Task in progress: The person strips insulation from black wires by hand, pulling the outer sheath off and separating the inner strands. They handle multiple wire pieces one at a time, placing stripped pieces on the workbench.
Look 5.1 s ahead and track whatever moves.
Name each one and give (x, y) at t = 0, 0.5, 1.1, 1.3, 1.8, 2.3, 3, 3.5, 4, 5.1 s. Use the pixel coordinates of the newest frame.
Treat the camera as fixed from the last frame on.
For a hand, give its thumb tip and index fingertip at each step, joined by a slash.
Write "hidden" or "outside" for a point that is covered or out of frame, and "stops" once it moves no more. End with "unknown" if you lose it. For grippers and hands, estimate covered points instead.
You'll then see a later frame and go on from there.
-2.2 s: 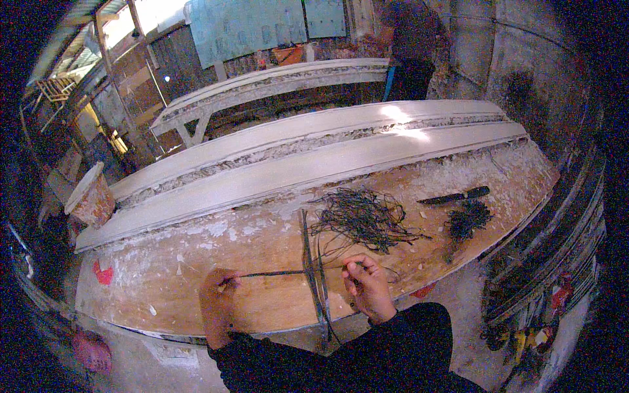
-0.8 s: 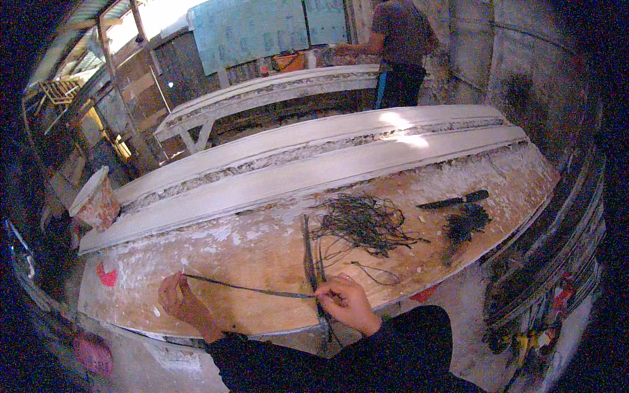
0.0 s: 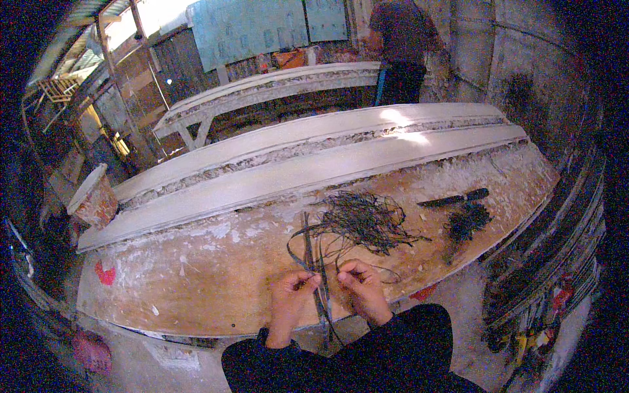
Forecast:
black flat wire strip: (298, 236) (295, 242) (322, 240) (322, 247) (280, 288) (311, 272) (319, 260) (316, 239) (309, 243) (294, 259)
left hand: (317, 279)/(314, 278) (318, 279)/(317, 279) (317, 279)/(317, 280) (316, 281)/(316, 282) (247, 273)/(247, 270) (282, 271)/(283, 261) (318, 282)/(318, 280) (320, 285)/(318, 283) (316, 280)/(318, 281) (323, 285)/(321, 283)
right hand: (339, 275)/(341, 275) (328, 286)/(328, 284) (325, 289)/(327, 286) (325, 293)/(328, 292) (322, 307)/(320, 303) (323, 293)/(328, 285) (328, 289)/(331, 284) (325, 289)/(329, 285) (328, 292)/(323, 289) (330, 282)/(332, 281)

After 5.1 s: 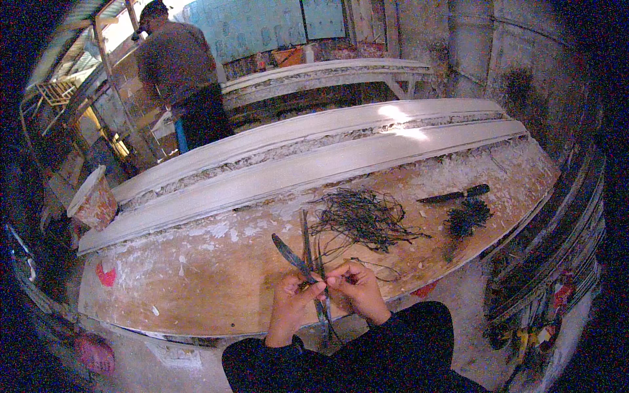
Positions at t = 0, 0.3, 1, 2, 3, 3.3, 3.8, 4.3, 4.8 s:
black flat wire strip: (293, 257) (289, 250) (288, 252) (321, 249) (339, 262) (335, 266) (338, 298) (337, 293) (331, 285)
left hand: (322, 284)/(320, 281) (321, 283)/(314, 285) (317, 283)/(307, 285) (323, 284)/(320, 281) (320, 285)/(317, 276) (325, 287)/(322, 278) (331, 301)/(334, 298) (333, 296)/(329, 289) (330, 290)/(325, 283)
right hand: (329, 280)/(331, 279) (327, 284)/(326, 281) (321, 288)/(323, 288) (330, 286)/(334, 284) (327, 291)/(329, 287) (333, 284)/(337, 282) (344, 285)/(347, 286) (340, 287)/(340, 283) (337, 288)/(337, 281)

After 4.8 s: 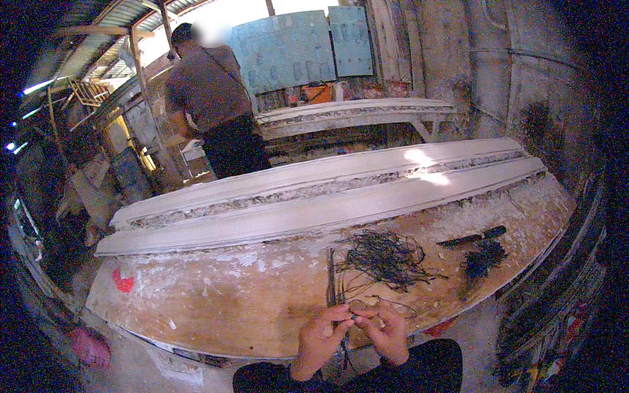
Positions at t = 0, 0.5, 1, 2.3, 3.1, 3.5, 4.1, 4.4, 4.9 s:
black flat wire strip: (352, 318) (349, 321) (349, 325) (346, 328) (359, 337) (359, 350) (351, 321) (357, 310) (340, 323)
left hand: (351, 323)/(346, 316) (347, 318)/(342, 312) (350, 316)/(349, 312) (348, 318)/(347, 313) (353, 339)/(353, 340) (346, 349)/(346, 348) (365, 337)/(357, 311) (344, 320)/(338, 305) (322, 309)/(321, 307)
right hand: (357, 321)/(358, 314) (354, 320)/(356, 317) (356, 318)/(356, 318) (353, 318)/(353, 315) (363, 337)/(371, 325) (365, 345)/(365, 334) (363, 308)/(365, 299) (380, 300)/(380, 298) (361, 344)/(356, 337)

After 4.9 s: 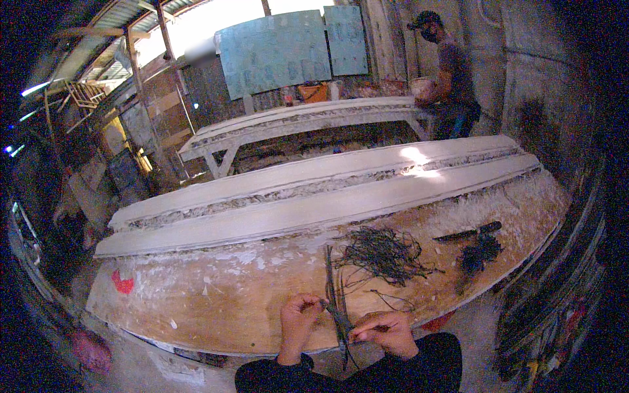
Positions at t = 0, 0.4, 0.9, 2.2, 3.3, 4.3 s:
black flat wire strip: (339, 318) (370, 323) (352, 309) (373, 321) (315, 317) (373, 313)
left hand: (322, 305)/(320, 302) (359, 338)/(354, 335) (327, 313)/(319, 315) (361, 344)/(362, 340) (302, 296)/(299, 298) (364, 331)/(365, 327)
right hand: (361, 338)/(356, 331) (368, 308)/(376, 288) (370, 310)/(364, 305) (379, 301)/(377, 291) (338, 348)/(329, 339) (376, 297)/(384, 296)

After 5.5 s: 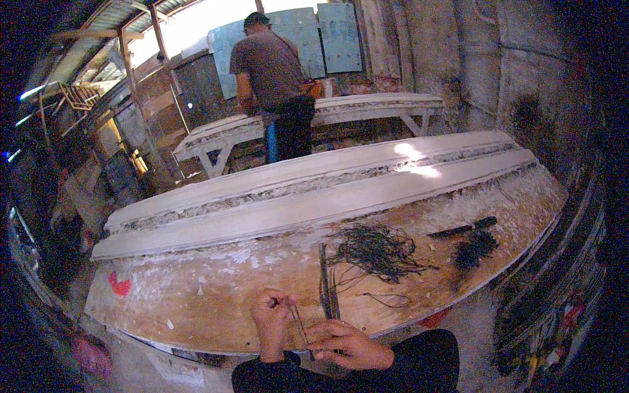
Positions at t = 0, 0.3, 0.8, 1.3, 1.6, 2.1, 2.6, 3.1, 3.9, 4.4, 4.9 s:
black flat wire strip: (302, 329) (312, 324) (354, 309) (383, 309) (377, 308) (354, 303) (334, 304) (323, 306) (380, 299) (365, 308) (373, 297)
left hand: (288, 298)/(287, 298) (304, 300)/(302, 300) (344, 315)/(343, 312) (389, 345)/(389, 340) (387, 343)/(381, 342) (336, 317)/(334, 318) (309, 299)/(307, 300) (299, 294)/(298, 294) outside/(297, 385) (230, 324)/(234, 326) outside/(338, 392)
right hand: (319, 358)/(310, 348) (325, 356)/(322, 345) (361, 309)/(370, 308) (382, 291)/(392, 288) (380, 291)/(382, 285) (373, 297)/(376, 290) (354, 312)/(359, 306) (344, 321)/(349, 316) (387, 290)/(389, 289) (365, 308)/(366, 299) (345, 322)/(345, 313)

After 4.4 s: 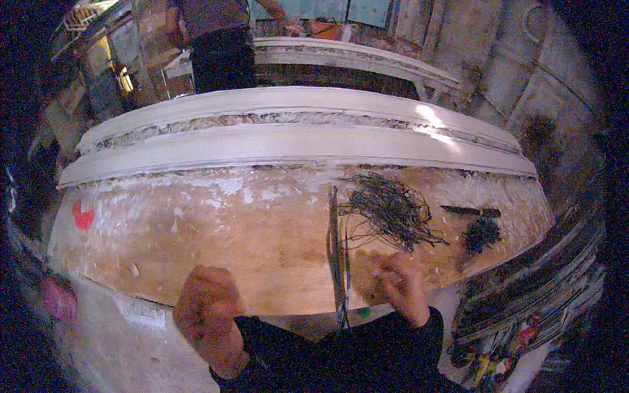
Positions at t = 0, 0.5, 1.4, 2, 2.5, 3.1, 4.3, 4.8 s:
black flat wire strip: (374, 272) (384, 261) (384, 261) (384, 261) (384, 261) (384, 261) hidden hidden
black flat wire strip: (347, 260) (346, 256) (362, 278) (345, 272) (344, 281) (387, 271) (375, 259) (373, 257)
left hand: (235, 300)/(236, 296) outside (340, 290)/(353, 273) (297, 259)/(306, 249) (285, 258)/(291, 248) (301, 256)/(298, 251) (358, 271)/(354, 263) (355, 272)/(355, 263)
right hand: (378, 274)/(381, 263) (352, 286)/(353, 275) (377, 290)/(374, 281) (378, 292)/(372, 283) (384, 309)/(378, 303) (440, 302)/(437, 290) (366, 270)/(369, 270) (365, 271)/(367, 270)

